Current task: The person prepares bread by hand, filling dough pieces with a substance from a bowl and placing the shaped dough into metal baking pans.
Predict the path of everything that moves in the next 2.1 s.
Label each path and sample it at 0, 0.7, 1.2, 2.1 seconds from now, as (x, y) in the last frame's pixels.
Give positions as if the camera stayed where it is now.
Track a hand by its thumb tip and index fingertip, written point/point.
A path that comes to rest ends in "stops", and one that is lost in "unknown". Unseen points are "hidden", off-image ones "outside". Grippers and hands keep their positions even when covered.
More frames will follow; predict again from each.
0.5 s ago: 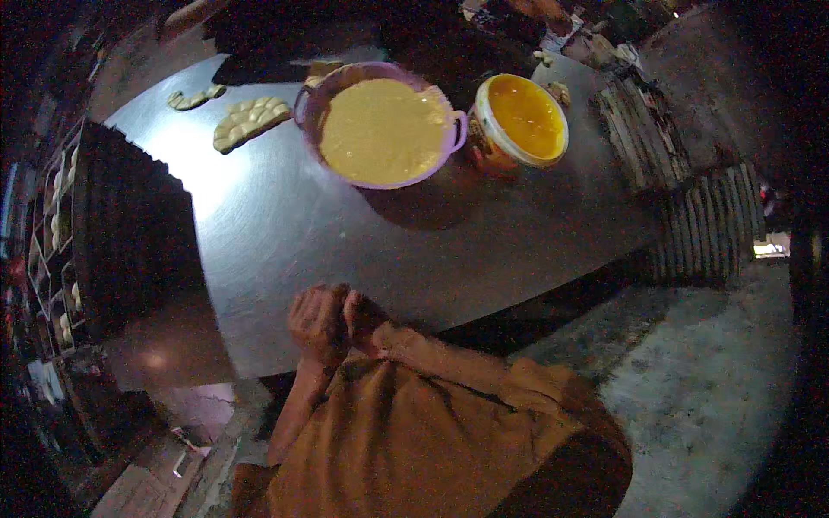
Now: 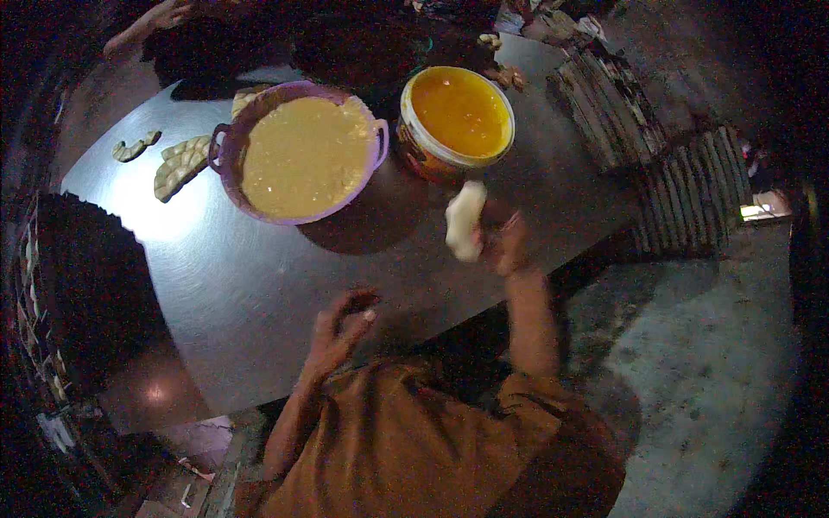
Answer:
pale strip of dough: (465, 220) (467, 150) (397, 202) (247, 339)
left hand: (369, 312)/(371, 297) (287, 319)/(291, 315) (331, 288)/(349, 278) (253, 349)/(243, 334)
right hand: (480, 224)/(472, 198) (464, 147)/(449, 144) (419, 213)/(386, 168) (286, 352)/(261, 345)

